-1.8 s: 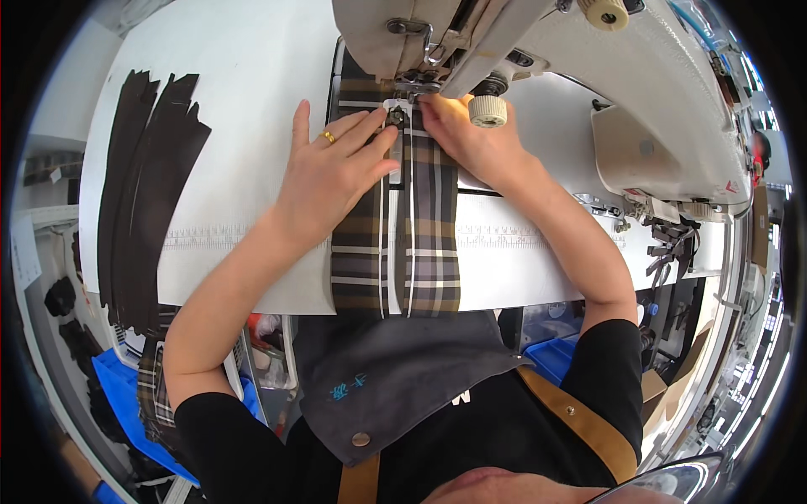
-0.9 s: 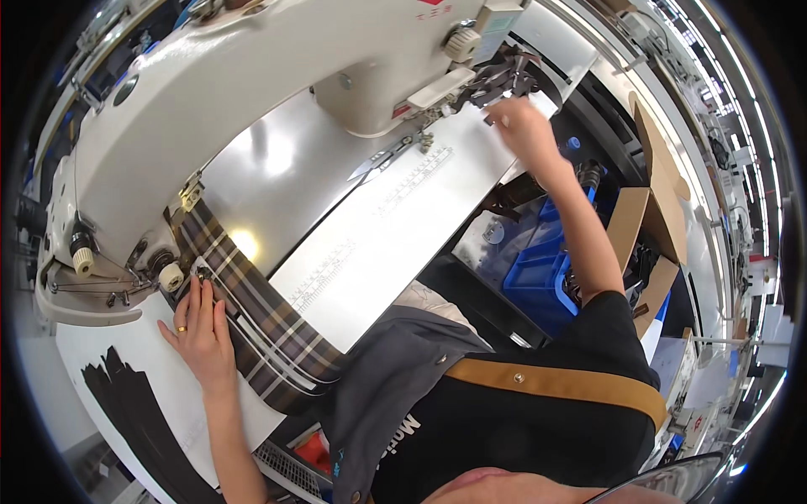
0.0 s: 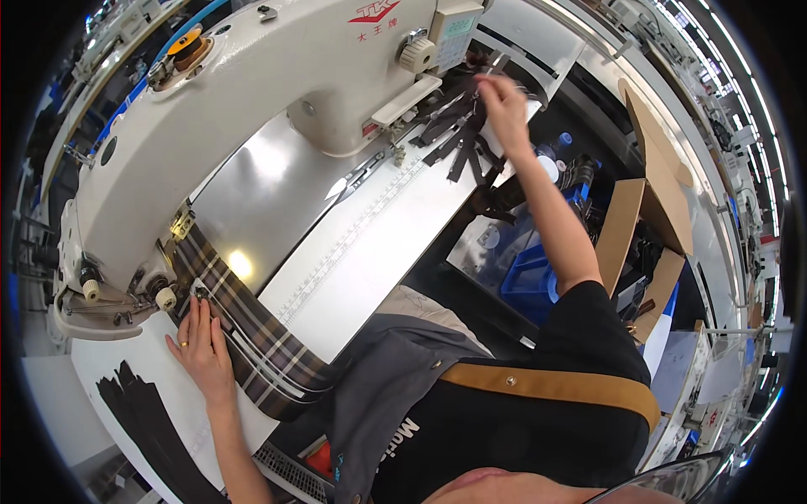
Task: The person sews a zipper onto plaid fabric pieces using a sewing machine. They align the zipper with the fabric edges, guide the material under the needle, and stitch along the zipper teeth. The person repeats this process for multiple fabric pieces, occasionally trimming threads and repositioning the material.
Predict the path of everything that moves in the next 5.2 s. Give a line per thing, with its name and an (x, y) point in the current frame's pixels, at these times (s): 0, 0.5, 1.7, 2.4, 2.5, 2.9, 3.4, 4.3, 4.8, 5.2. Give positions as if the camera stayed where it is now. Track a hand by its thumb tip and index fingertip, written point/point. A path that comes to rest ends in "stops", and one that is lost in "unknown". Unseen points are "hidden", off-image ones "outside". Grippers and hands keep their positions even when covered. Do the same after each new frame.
brown zipper with metal teeth: hidden (466, 112) (342, 321) (357, 327) (312, 349) (281, 364) (261, 335) (259, 330) stops
left hand: (210, 324)/(201, 304) (212, 321)/(203, 300) (372, 411)/(372, 402) (370, 394)/(368, 383) (362, 395)/(363, 381) (310, 408)/(315, 384) (213, 324)/(207, 309) (218, 315)/(211, 301) stops
right hand: (468, 88)/(469, 83) (475, 86)/(490, 97) (281, 222)/(269, 204) (316, 273)/(301, 307) (292, 341)/(284, 363) (288, 334)/(265, 334) (235, 290)/(209, 296) (234, 290)/(225, 290) (234, 285)/(217, 286) (234, 290)/(218, 285)

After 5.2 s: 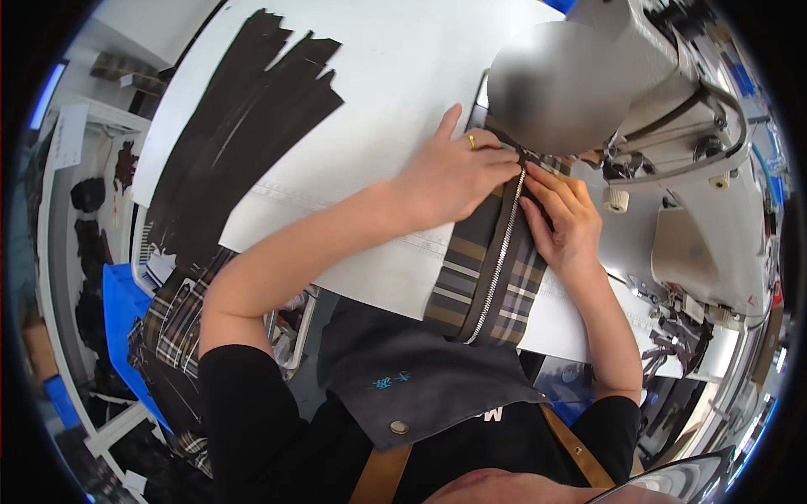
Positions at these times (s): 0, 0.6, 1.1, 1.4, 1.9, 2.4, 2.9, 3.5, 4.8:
plaid fabric panel: (494, 249) (494, 249) (494, 249) (494, 249) (494, 249) (494, 249) (514, 260) (513, 261) (520, 256)
dark brown fabric strip: (258, 157) (321, 194) (402, 241) (454, 252) (453, 244) (453, 243) (451, 245) (450, 244) (445, 237)
left hand: (492, 176)/(507, 170) (326, 143)/(342, 128) (404, 191)/(441, 172) (477, 185)/(516, 166) (479, 179)/(513, 171) (478, 180)/(511, 170) (477, 189)/(512, 170) (480, 190)/(513, 167) (469, 189)/(506, 164)
right hand: (526, 200)/(530, 180) (525, 197)/(531, 180) (520, 199)/(527, 182) (520, 201)/(526, 182) (517, 204)/(524, 186) (519, 203)/(524, 185) (516, 202)/(529, 168) (516, 204)/(535, 172) (768, 319)/(765, 307)

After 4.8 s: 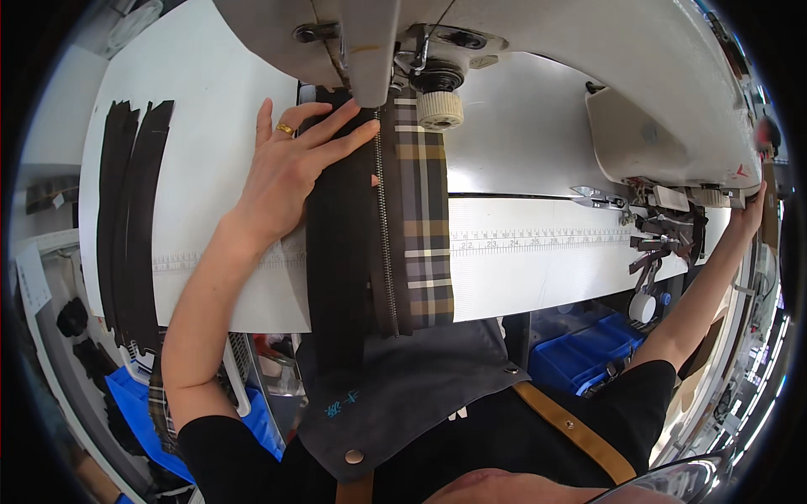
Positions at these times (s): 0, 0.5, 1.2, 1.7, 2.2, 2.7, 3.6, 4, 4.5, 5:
plaid fabric panel: (414, 220) (414, 220) (414, 220) (417, 223) (418, 223) (417, 221) (415, 248) (424, 224) (425, 231) (420, 241)
brown zipper with metal teeth: (385, 217) (390, 216) (389, 218) (391, 218) (395, 219) (393, 219) (391, 237) (414, 245) (406, 236) (395, 243)
dark brown fabric strip: (338, 232) (344, 232) (345, 234) (347, 233) (352, 234) (350, 235) (351, 250) (353, 252) (353, 249) (351, 257)
left hand: (342, 172)/(365, 127) (346, 167)/(372, 125) (353, 173)/(374, 126) (354, 172)/(376, 125) (363, 181)/(381, 132) (360, 177)/(380, 132) (365, 322)/(363, 278) (363, 315)/(360, 279) (353, 315)/(369, 292) (343, 320)/(363, 291)
right hand: (762, 182)/(755, 170) (505, 164)/(483, 124) (436, 102)/(448, 104) (440, 104)/(452, 102) (453, 102)/(462, 100) (452, 99)/(459, 96) (417, 328)/(393, 314) (441, 322)/(421, 315) (414, 330)/(398, 312) (416, 340)/(392, 327)

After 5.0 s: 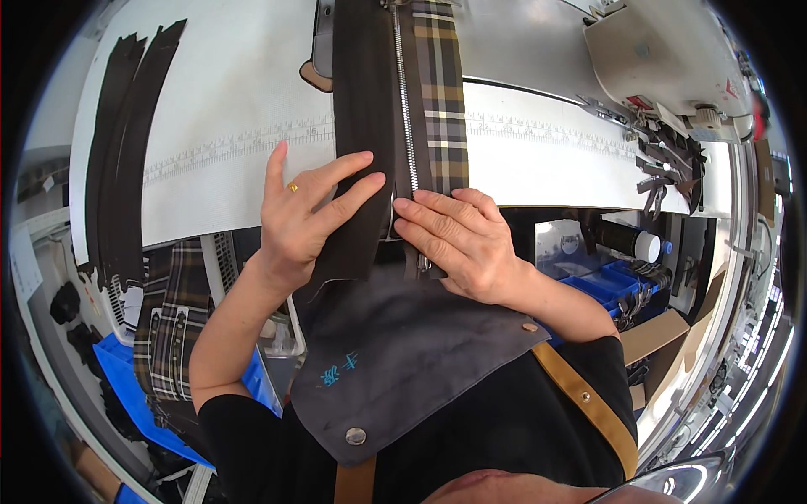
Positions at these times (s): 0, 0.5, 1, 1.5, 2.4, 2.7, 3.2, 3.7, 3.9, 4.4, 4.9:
plaid fabric panel: (432, 132) (432, 138) (430, 126) (430, 125) (430, 120) (428, 115) (418, 105) (397, 129) (394, 121) (387, 89) (389, 85)
brown zipper with metal teeth: (407, 131) (401, 134) (400, 120) (401, 116) (399, 111) (398, 100) (396, 70) (394, 39) (394, 30) stops
dark brown fabric strip: (363, 136) (368, 141) (367, 142) (368, 130) (367, 125) (366, 118) (366, 97) (362, 30) (359, 20) outside outside
left hand: (351, 209)/(374, 174) (357, 212)/(382, 186) (352, 141)/(370, 110) (375, 70)/(393, 36) (373, 89)/(383, 40) (380, 90)/(389, 34) (373, 84)/(383, 34) (373, 72)/(383, 35) (366, 77)/(381, 43) (366, 41)/(382, 27) (367, 40)/(382, 25)
right hand: (430, 241)/(404, 220) (424, 256)/(405, 237) (424, 238)/(400, 201) (433, 240)/(401, 214) (428, 231)/(400, 200) (417, 235)/(395, 185) (415, 175)/(394, 133) (411, 108)/(391, 71) (411, 83)/(393, 50) (428, 44)/(418, 27) (437, 8)/(425, 15)

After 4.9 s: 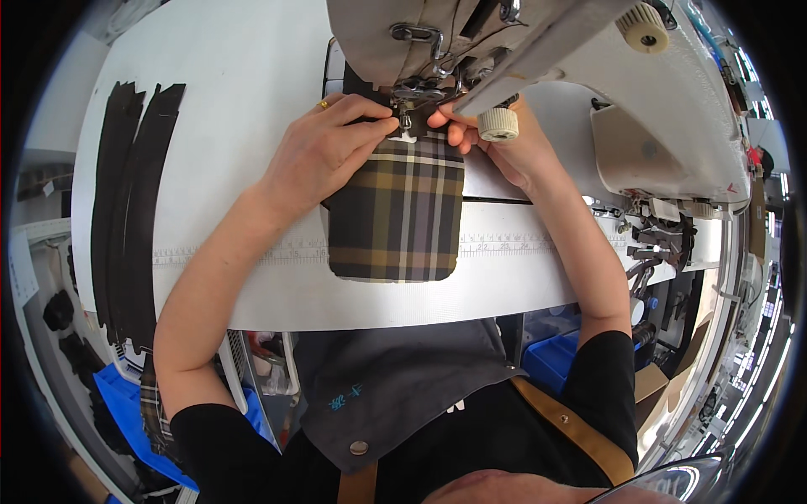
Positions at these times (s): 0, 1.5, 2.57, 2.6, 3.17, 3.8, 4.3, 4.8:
plaid fabric panel: (396, 192) (393, 195) (396, 177) (396, 175) (397, 176) (393, 175) (392, 179) (392, 196)
left hand: (375, 138)/(392, 122) (379, 122)/(380, 109) (378, 101)/(375, 102) (378, 101)/(376, 102) (378, 100)/(377, 100) (381, 111)/(378, 108) (376, 125)/(380, 119) (374, 134)/(383, 124)
right hand: (450, 104)/(436, 109) (408, 128)/(413, 113) (415, 243)/(407, 227) (410, 241)/(403, 227) (411, 242)/(404, 223) (403, 245)/(400, 225) (403, 247)/(400, 227) (403, 125)/(406, 115)

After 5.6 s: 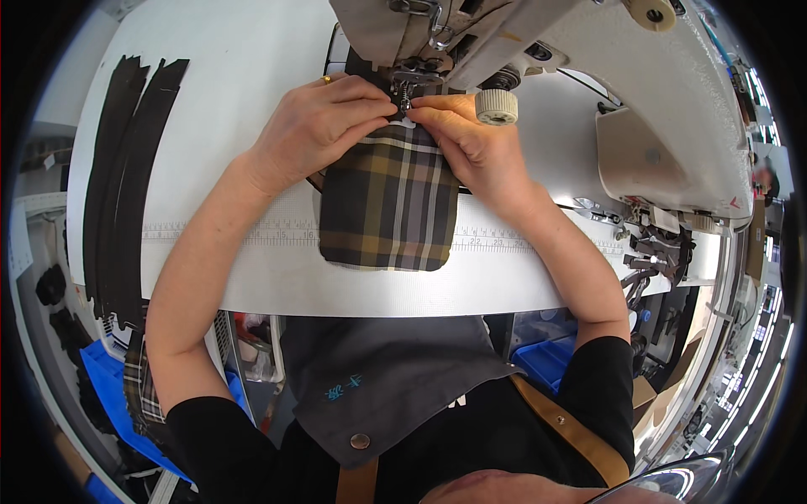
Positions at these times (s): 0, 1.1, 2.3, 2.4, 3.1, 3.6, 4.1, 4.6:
plaid fabric panel: (390, 184) (382, 182) (388, 184) (388, 184) (383, 174) (386, 169) stops
left hand: (373, 119)/(386, 110) (379, 103)/(383, 96) (373, 119)/(386, 112) (372, 120)/(387, 112) (367, 108)/(384, 103) (364, 100)/(387, 96) stops
right hand: (432, 126)/(414, 112) (394, 201)/(389, 156) (440, 133)/(409, 110) (440, 137)/(407, 114) (435, 135)/(402, 110) (437, 129)/(405, 103) (442, 122)/(408, 98) (443, 124)/(409, 102)

